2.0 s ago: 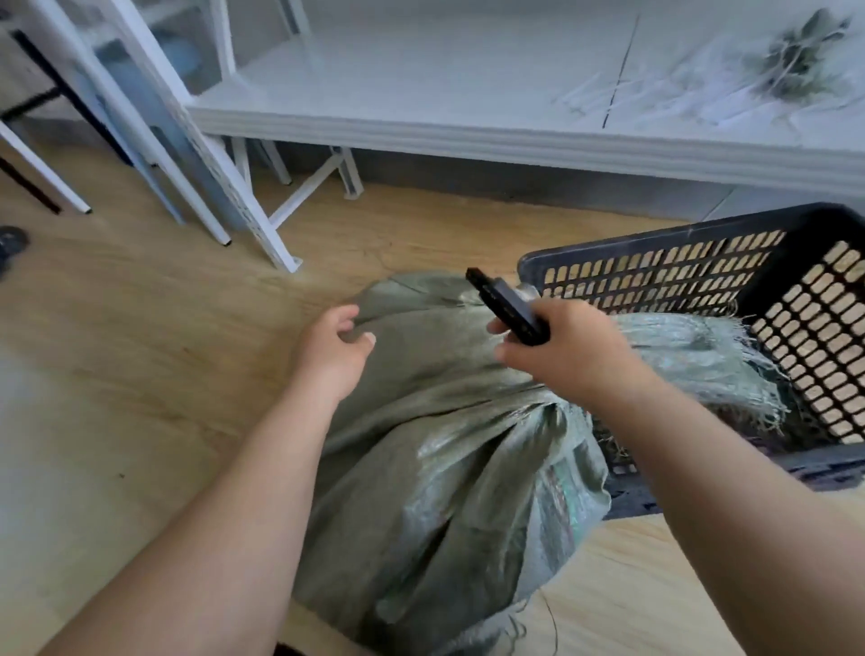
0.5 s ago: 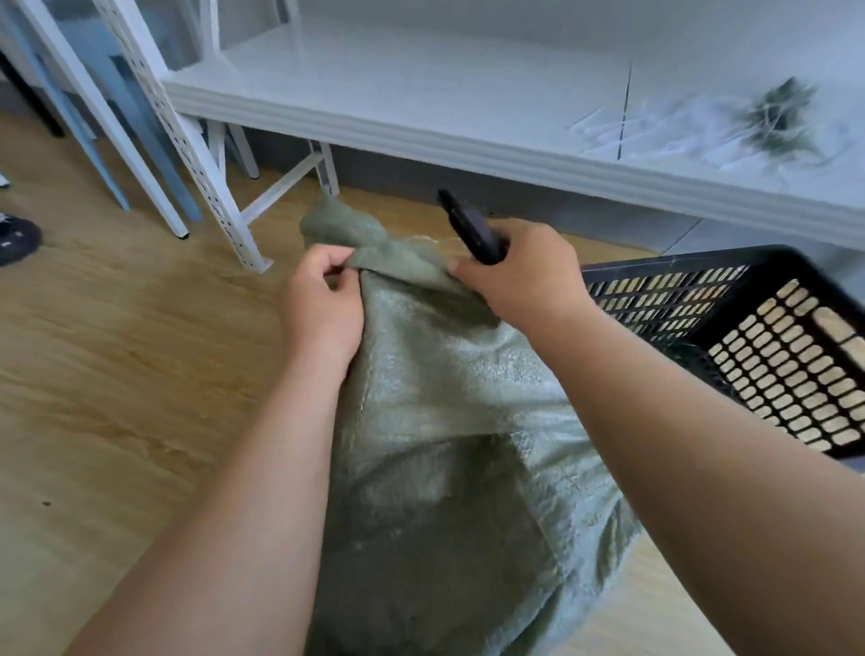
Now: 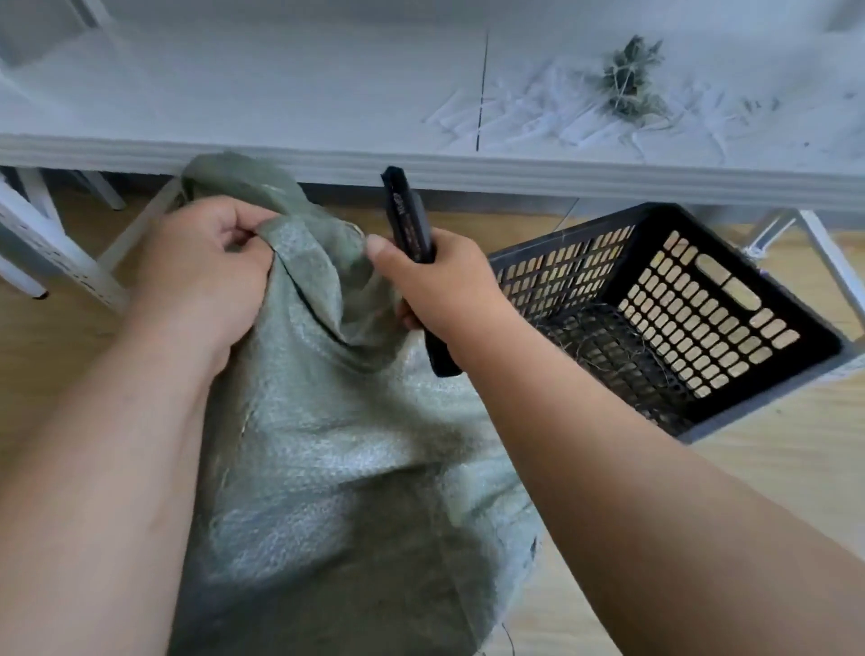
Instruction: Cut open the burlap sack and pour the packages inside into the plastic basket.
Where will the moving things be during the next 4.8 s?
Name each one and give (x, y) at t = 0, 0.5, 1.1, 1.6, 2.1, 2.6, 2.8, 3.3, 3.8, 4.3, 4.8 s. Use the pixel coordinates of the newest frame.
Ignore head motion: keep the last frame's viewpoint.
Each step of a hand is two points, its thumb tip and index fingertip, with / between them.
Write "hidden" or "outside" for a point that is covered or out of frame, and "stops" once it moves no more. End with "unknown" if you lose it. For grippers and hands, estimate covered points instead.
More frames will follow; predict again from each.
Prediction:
green woven sack: (354, 433) (399, 443) (363, 449) (357, 453) (338, 455) (291, 407) (413, 310) hidden hidden hidden hidden
black utility knife: (416, 257) (569, 455) (534, 540) (429, 250) (354, 206) (651, 101) hidden hidden hidden hidden hidden
left hand: (276, 228)/(292, 222) (328, 271)/(349, 265) (279, 274)/(307, 255) (275, 249)/(298, 237) (252, 243)/(282, 207) outside unknown
right hand: (371, 243)/(384, 259) (551, 432)/(555, 443) (511, 510)/(523, 507) (380, 239)/(394, 247) (327, 221)/(331, 232) (473, 120)/(525, 107) unknown

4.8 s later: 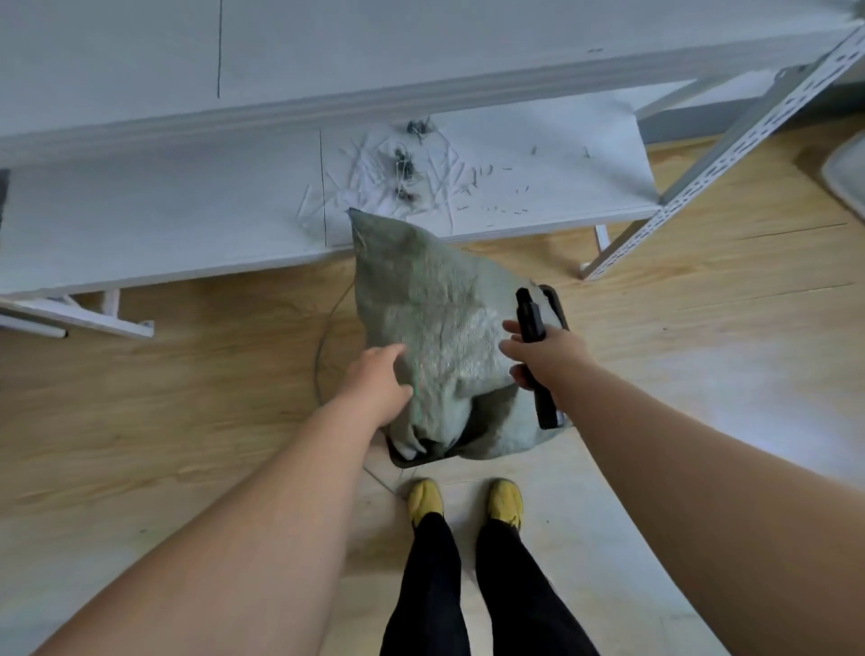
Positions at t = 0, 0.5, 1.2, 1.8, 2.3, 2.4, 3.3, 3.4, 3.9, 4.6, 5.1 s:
green woven sack: (446, 345) (463, 344) (474, 344) (493, 353) (465, 375) (466, 370) (487, 351) (486, 332) (488, 342) (551, 401) (542, 404)
black utility knife: (537, 356) (526, 313) (518, 322) (522, 269) (487, 256) (479, 244) (555, 192) (571, 148) (669, 63) (705, 254) (652, 289)
left hand: (412, 383)/(401, 341) (445, 316)/(437, 287) (461, 295)/(428, 289) (447, 329)/(454, 324) (443, 329)/(425, 319) (425, 279)/(337, 258) (430, 186)/(440, 172) (405, 129)/(410, 124) (413, 83)/(415, 88) (558, 237)/(519, 233) (535, 243)/(512, 234)
right hand: (500, 342)/(501, 329) (499, 302)/(496, 288) (501, 324)/(494, 326) (498, 281)/(490, 257) (468, 269)/(467, 272) (463, 254)/(461, 254) (550, 214)/(544, 210) (564, 168)/(559, 158) (663, 101)/(647, 71) (622, 244)/(625, 215) (611, 317)/(636, 293)

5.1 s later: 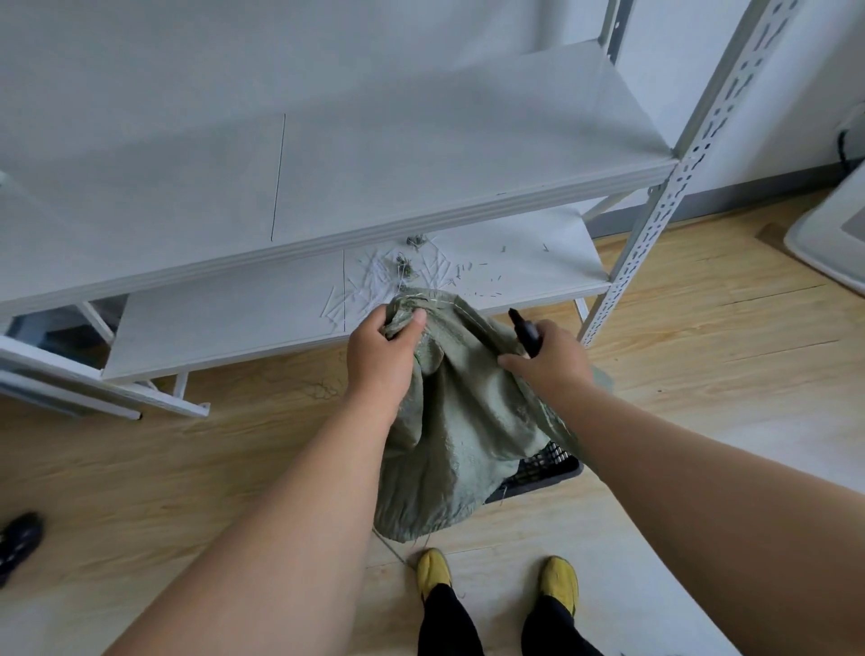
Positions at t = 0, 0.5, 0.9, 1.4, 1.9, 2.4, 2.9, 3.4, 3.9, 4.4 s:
green woven sack: (457, 413) (461, 392) (478, 398) (489, 393) (495, 404) (498, 412) (509, 407) (522, 407) (506, 379) (510, 362)
black utility knife: (528, 335) (549, 270) (525, 250) (516, 249) (554, 307) (562, 293) (569, 291) (601, 307) (584, 269) (587, 250)
left hand: (423, 308)/(415, 305) (400, 299)/(397, 312) (429, 292)/(425, 300) (462, 294)/(416, 251) (478, 292)/(461, 279) (474, 302)/(469, 294) (493, 328)/(481, 280) (521, 312)/(494, 298) (475, 266)/(452, 257) (480, 261)/(459, 253)
right hand: (503, 355)/(523, 339) (533, 274)/(534, 274) (511, 256)/(513, 254) (501, 272)/(499, 267) (542, 332)/(550, 314) (562, 307)/(562, 305) (554, 318)/(561, 310) (584, 342)/(592, 303) (560, 284)/(572, 282) (559, 264)/(573, 268)

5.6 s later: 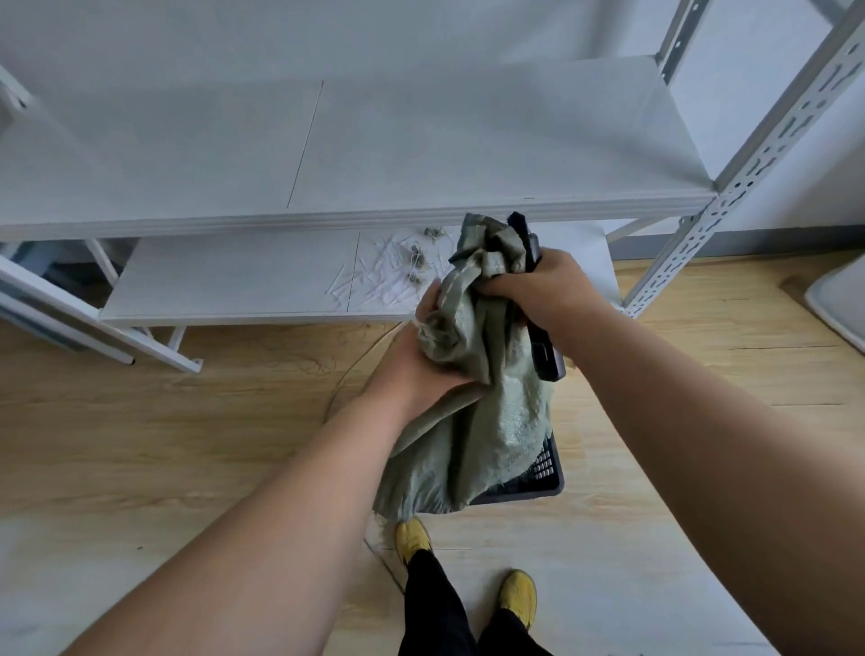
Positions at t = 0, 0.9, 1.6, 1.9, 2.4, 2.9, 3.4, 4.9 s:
green woven sack: (480, 385) (430, 361) (456, 309) (474, 285) (471, 277) (464, 327) (455, 322) (440, 271)
black utility knife: (535, 295) (500, 331) (525, 365) (533, 330) (549, 303) (516, 282) (522, 295) (528, 247)
left hand: (478, 380)/(454, 319) (435, 266)/(404, 255) (453, 286)/(441, 290) (471, 239)/(446, 242) (476, 226)/(439, 224) (465, 311)/(457, 305) (466, 257)/(452, 253) (456, 296)/(443, 288)
right hand: (477, 285)/(489, 279) (437, 300)/(456, 290) (451, 323)/(469, 308) (474, 266)/(491, 255) (486, 239)/(501, 225) (451, 245)/(463, 259) (462, 290)/(483, 276) (459, 224)/(476, 221)

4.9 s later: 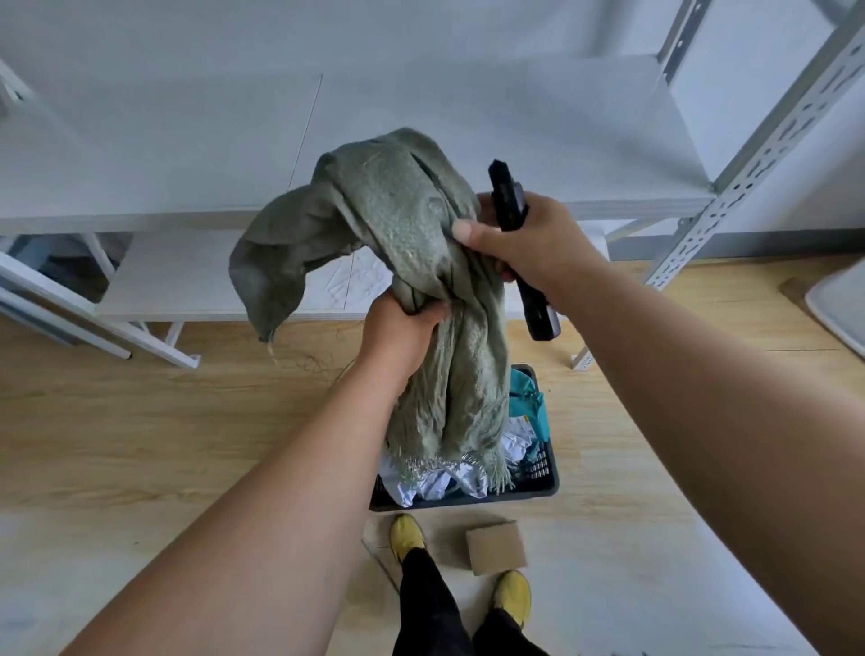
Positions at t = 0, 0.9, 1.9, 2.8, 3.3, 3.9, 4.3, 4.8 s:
green woven sack: (432, 271) (438, 204) (399, 203) (387, 194) (398, 226) (397, 188) (350, 234) (187, 268)
black utility knife: (520, 248) (531, 223) (511, 265) (500, 201) (487, 172) (511, 188) (480, 233) (370, 271)
left hand: (449, 296)/(437, 288) (461, 191)/(449, 180) (451, 229)/(439, 238) (438, 185)/(419, 189) (448, 248)/(439, 236) (403, 129)/(391, 112) (348, 170)/(337, 150) (101, 198)/(74, 179)
right hand: (451, 224)/(468, 221) (480, 210)/(509, 213) (456, 263)/(481, 255) (448, 195)/(485, 198) (417, 166)/(457, 164) (442, 194)/(477, 188) (411, 234)/(442, 221) (304, 276)/(327, 258)

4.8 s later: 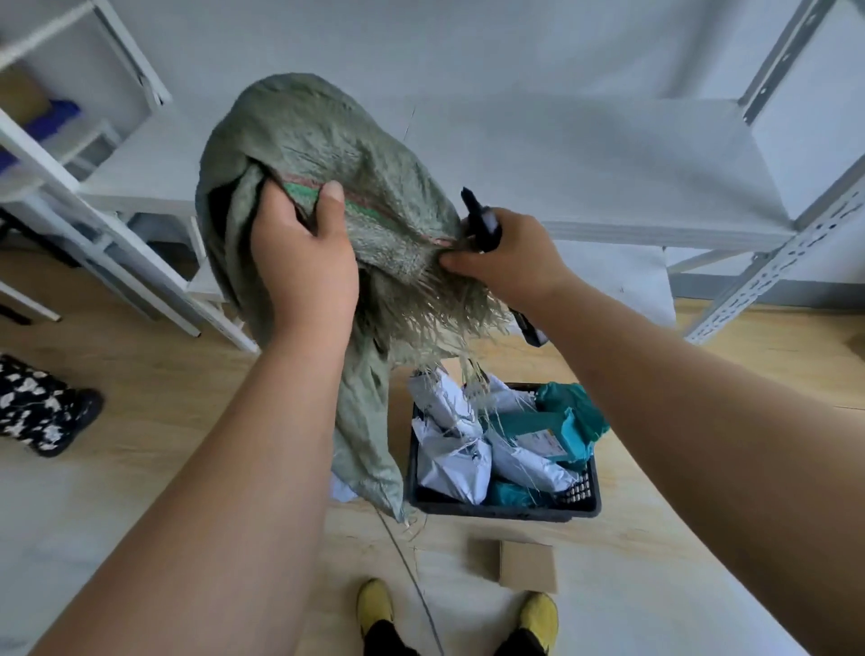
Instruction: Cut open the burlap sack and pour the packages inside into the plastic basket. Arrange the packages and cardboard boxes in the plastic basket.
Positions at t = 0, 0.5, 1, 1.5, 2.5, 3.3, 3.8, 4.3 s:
green woven sack: (358, 237) (93, 317) outside (106, 540) (310, 507) (366, 494) stops
black utility knife: (495, 257) (273, 320) (229, 380) (326, 420) (428, 468) (448, 428) (470, 425) (478, 431)
left hand: (327, 173)/(299, 159) (58, 278)/(55, 282) (53, 428)/(55, 431) (141, 536)/(136, 536) (305, 529)/(295, 520) (391, 441)/(390, 440) (426, 414)/(423, 401) (452, 457)/(453, 447)
right hand: (441, 255)/(458, 243) (223, 328)/(237, 310) (181, 386)/(195, 374) (290, 423)/(292, 418) (401, 460)/(401, 457) (442, 429)/(441, 426) (452, 417)/(464, 405) (456, 417)/(471, 414)

